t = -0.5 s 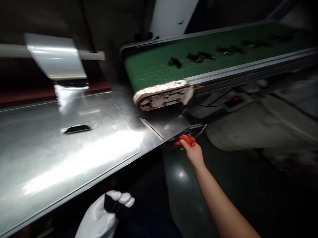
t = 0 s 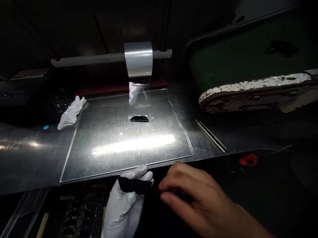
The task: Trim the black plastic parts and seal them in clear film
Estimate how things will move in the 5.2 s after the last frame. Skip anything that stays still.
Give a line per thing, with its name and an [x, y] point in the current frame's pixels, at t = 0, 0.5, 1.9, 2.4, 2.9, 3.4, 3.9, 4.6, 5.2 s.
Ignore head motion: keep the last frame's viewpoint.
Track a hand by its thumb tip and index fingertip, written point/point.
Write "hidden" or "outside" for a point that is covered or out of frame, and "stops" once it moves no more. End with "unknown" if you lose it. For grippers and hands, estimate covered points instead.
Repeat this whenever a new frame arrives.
black plastic part: [135, 185] [147, 144] [147, 130] [148, 119] [144, 127] stops
black plastic part: [140, 119] [140, 119] [151, 141] [151, 142] [151, 142] [151, 142] [145, 143] stops
slim metal trimming knife: [211, 136] [211, 136] [211, 136] [211, 136] [211, 136] [211, 136] [212, 130] [142, 134] [191, 134]
left hand: [131, 188]/[132, 172] [130, 153]/[129, 140] [151, 154]/[154, 147] [154, 160]/[153, 144] [156, 159]/[154, 143] [153, 158]/[154, 142] [134, 133]/[137, 129] [133, 136]/[135, 136] [135, 139]/[137, 133]
right hand: [168, 195]/[161, 191] [152, 148]/[150, 151] [154, 129]/[157, 132] [152, 118]/[156, 120] [149, 124]/[153, 126] [153, 125]/[157, 126] [219, 133]/[214, 130] [151, 134]/[142, 132] [203, 135]/[192, 134]

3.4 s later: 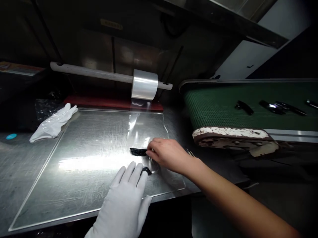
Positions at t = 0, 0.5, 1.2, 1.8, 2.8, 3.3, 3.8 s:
black plastic part: [145, 170] [139, 171] [139, 171] [139, 171] [139, 171] [139, 171] [143, 176]
slim metal trimming knife: [190, 153] [199, 162] [139, 161] [184, 166] [154, 157] [199, 160] [203, 161]
left hand: [147, 192]/[148, 171] [132, 160]/[135, 155] [127, 162]/[130, 162] [130, 165]/[132, 159] [131, 160]/[132, 158] [132, 161]/[133, 155] [136, 175]/[138, 182]
right hand: [150, 152]/[153, 153] [206, 166]/[202, 162] [147, 162]/[137, 157] [195, 168]/[185, 165] [161, 157]/[153, 155] [205, 163]/[200, 155] [153, 164]/[146, 164]

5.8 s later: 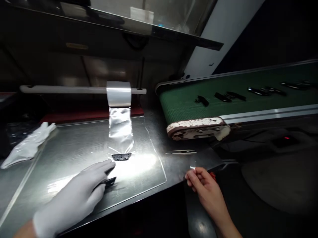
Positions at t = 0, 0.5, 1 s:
black plastic part: [109, 182] [84, 198] outside
left hand: [101, 184]/[115, 172] [82, 203]/[93, 196] outside

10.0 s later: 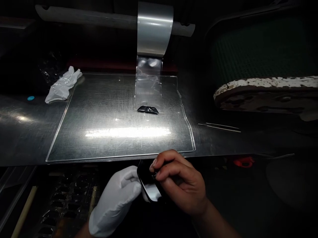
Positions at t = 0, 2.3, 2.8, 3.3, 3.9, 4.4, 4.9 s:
black plastic part: [148, 180] hidden hidden hidden [122, 184] [120, 184] [123, 190]
slim metal trimming knife: [219, 127] [219, 127] [219, 127] [221, 128] [139, 170] [138, 171] [138, 179]
right hand: [161, 175]/[156, 181] [302, 201]/[293, 189] [258, 157]/[247, 151] [216, 126]/[217, 127] [152, 183]/[132, 166] [148, 184]/[129, 169] [150, 184]/[128, 176]

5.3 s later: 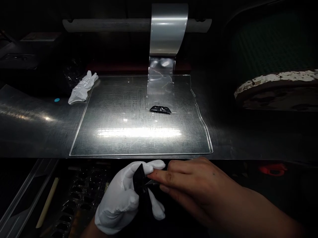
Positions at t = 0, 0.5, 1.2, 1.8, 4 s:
black plastic part: [142, 188] [146, 189] [146, 190] [145, 193] [145, 181]
slim metal trimming knife: [156, 182] [159, 186] [163, 188] [160, 191] hidden
left hand: [138, 194]/[149, 166] [144, 190]/[159, 164] [144, 189]/[158, 168] [144, 193]/[158, 168] [149, 178]/[151, 156]
right hand: [166, 188]/[146, 178] [172, 188]/[151, 179] [177, 192]/[154, 182] [171, 192]/[150, 182] unknown

